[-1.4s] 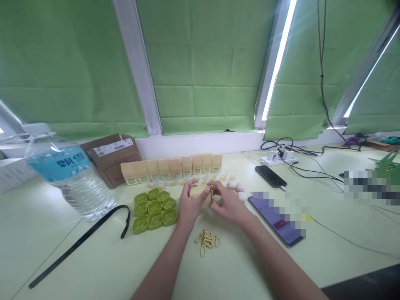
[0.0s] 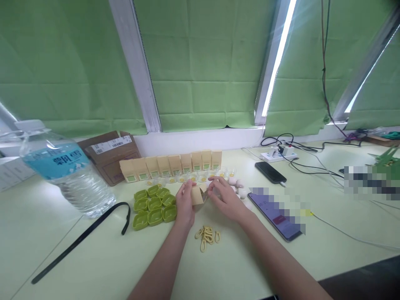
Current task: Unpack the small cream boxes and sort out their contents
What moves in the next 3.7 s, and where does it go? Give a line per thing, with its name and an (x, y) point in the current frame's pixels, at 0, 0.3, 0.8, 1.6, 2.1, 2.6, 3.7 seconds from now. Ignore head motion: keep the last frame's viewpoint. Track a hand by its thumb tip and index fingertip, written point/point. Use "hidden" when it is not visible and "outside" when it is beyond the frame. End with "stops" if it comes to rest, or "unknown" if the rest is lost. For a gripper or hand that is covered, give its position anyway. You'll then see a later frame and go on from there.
small cream cardboard box: (197, 196) (196, 196) (195, 196) (199, 196) (202, 196) (206, 196) (210, 189)
left hand: (193, 180)/(194, 186) (191, 180)/(193, 186) (189, 180)/(191, 186) (195, 181)/(196, 186) (198, 182)/(198, 188) (207, 186)/(204, 188) (216, 194)/(208, 180)
right hand: (210, 193)/(209, 194) (210, 194)/(210, 197) (209, 195)/(202, 194) (212, 192)/(205, 189) (209, 192)/(206, 195) (213, 195)/(212, 201) (224, 178)/(220, 181)

